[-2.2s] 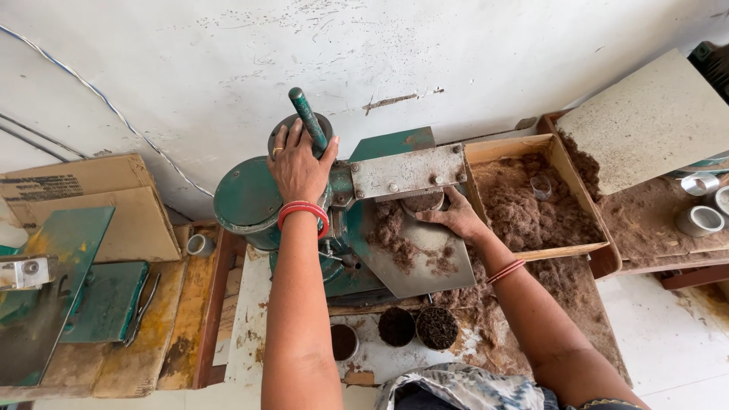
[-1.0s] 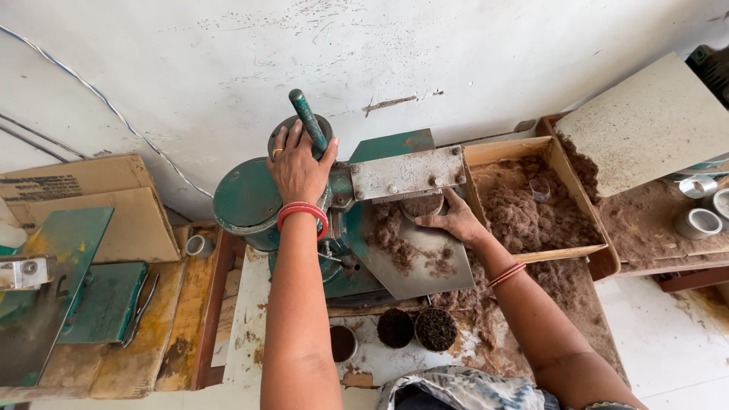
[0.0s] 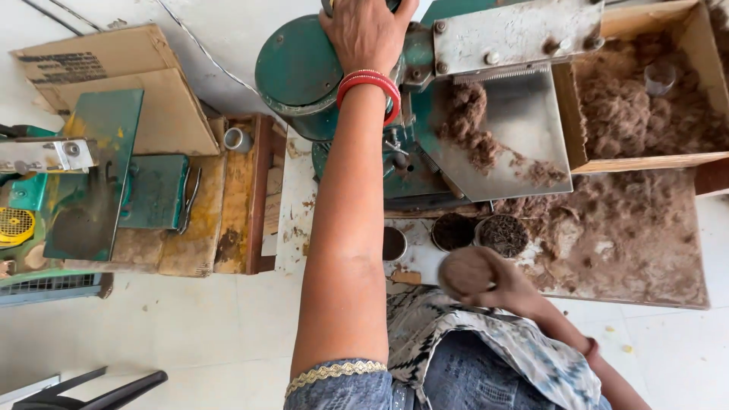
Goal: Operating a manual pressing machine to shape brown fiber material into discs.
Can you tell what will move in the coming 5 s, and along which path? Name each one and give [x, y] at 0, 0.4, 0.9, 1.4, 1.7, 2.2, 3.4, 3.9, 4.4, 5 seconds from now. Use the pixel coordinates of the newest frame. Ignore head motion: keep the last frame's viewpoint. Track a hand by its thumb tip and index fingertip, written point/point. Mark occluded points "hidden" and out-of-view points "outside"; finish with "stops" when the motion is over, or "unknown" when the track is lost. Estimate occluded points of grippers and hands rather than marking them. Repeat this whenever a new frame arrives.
metal cup packed with dark brown fiber: hidden hidden [424, 259] [537, 165] [541, 182] [504, 149] [495, 120] [493, 125] [498, 141] [494, 126]
left hand: outside [411, 18]/[387, 14] outside [404, 0]/outside [409, 0]/outside [408, 5]/outside [407, 16]/[375, 2] stops
right hand: [468, 303]/[468, 248] [352, 276]/[351, 249] [429, 276]/[408, 234] [510, 181]/[524, 132] [512, 202]/[534, 147] [499, 184]/[529, 127] [494, 137]/[522, 97] [495, 133]/[499, 109] [500, 163]/[533, 130] [492, 134]/[523, 101]

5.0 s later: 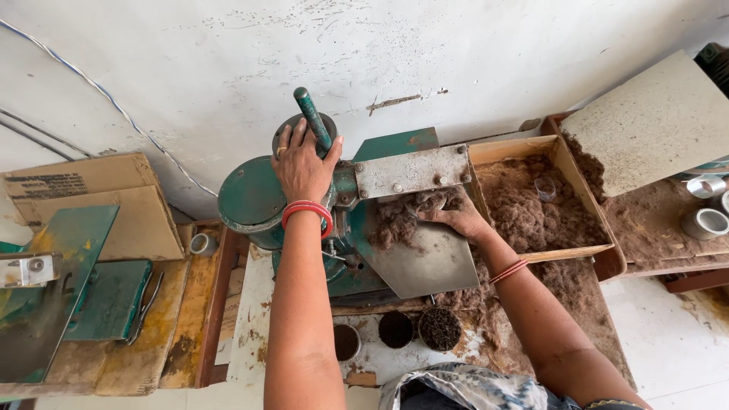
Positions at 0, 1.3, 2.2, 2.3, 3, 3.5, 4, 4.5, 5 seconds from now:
right hand: [426, 214]/[448, 186] [427, 225]/[443, 188] [446, 244]/[444, 201] [434, 249]/[444, 196] [426, 214]/[440, 184] [432, 232]/[445, 196] [425, 234]/[436, 197] [422, 215]/[425, 190] [428, 240]/[441, 202]

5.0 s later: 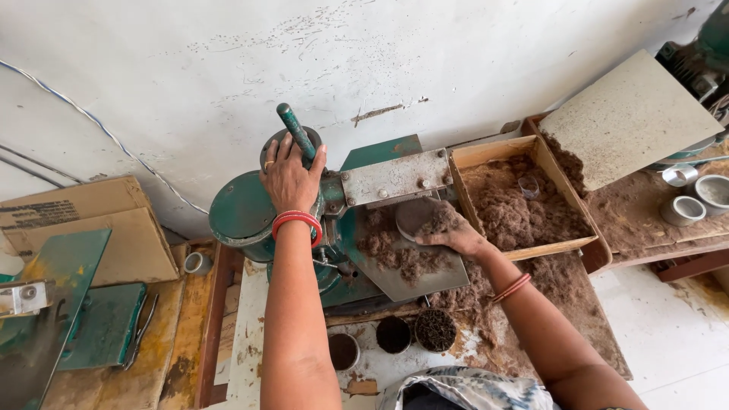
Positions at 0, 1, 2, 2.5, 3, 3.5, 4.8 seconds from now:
right hand: [419, 243]/[429, 205] [413, 215]/[413, 200] [416, 232]/[434, 200] [406, 212]/[405, 199] [425, 255]/[432, 210] [413, 225]/[434, 196] [416, 245]/[426, 200]

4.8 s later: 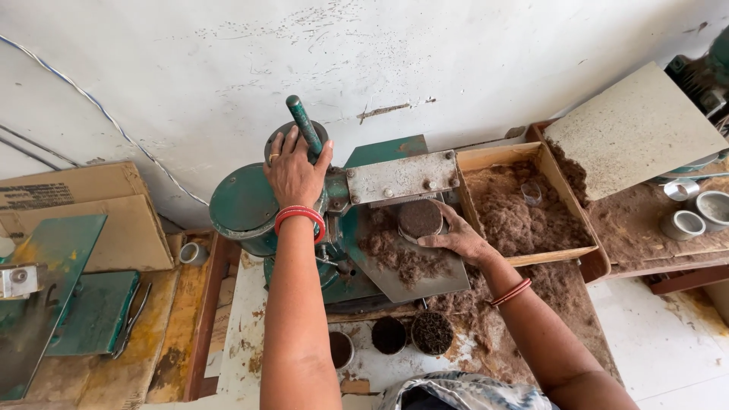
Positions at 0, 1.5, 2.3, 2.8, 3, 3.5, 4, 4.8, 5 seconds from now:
metal cup packed with dark brown fiber: [419, 221] [418, 215] [419, 211] [418, 216] [416, 211] [415, 205] [421, 220] [418, 208] [425, 229]
right hand: [421, 243]/[432, 198] [420, 234]/[437, 196] [421, 228]/[439, 192] [420, 237]/[435, 197] [417, 227]/[427, 193] [421, 213]/[435, 189] [420, 242]/[434, 200] [424, 220]/[428, 188] [432, 255]/[433, 212]

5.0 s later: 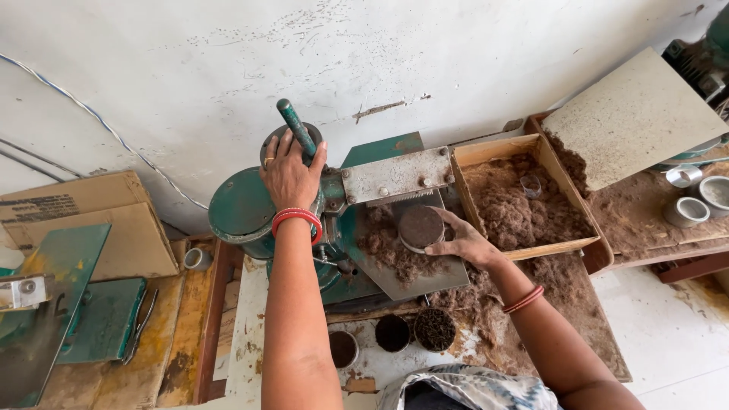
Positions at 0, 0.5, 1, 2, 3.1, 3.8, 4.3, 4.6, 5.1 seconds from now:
metal cup packed with dark brown fiber: [420, 228] [413, 212] [412, 202] [410, 206] [413, 215] [420, 229] [414, 216] [411, 205] [419, 231]
right hand: [428, 253]/[428, 210] [412, 228]/[433, 192] [409, 205]/[417, 187] [411, 218]/[416, 195] [412, 230]/[432, 194] [423, 257]/[426, 208] [413, 232]/[433, 196] [411, 215]/[416, 195] [425, 258]/[427, 210]

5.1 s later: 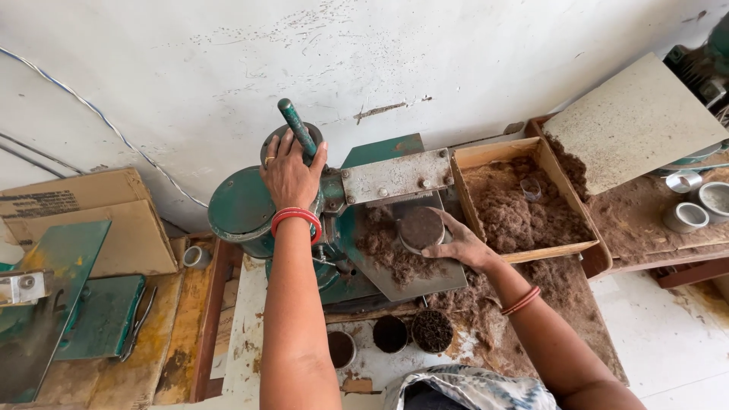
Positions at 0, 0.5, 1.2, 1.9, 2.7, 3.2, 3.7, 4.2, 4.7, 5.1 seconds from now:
metal cup packed with dark brown fiber: [420, 229] [414, 212] [418, 219] [411, 208] [420, 225] [412, 208] [418, 218] [414, 215] [411, 202] [419, 225]
right hand: [426, 256]/[428, 208] [414, 229]/[433, 192] [418, 245]/[427, 201] [412, 222]/[421, 193] [423, 255]/[431, 201] [410, 221]/[418, 195] [420, 244]/[425, 201] [415, 233]/[432, 196] [408, 206]/[423, 184] [431, 248]/[434, 201]

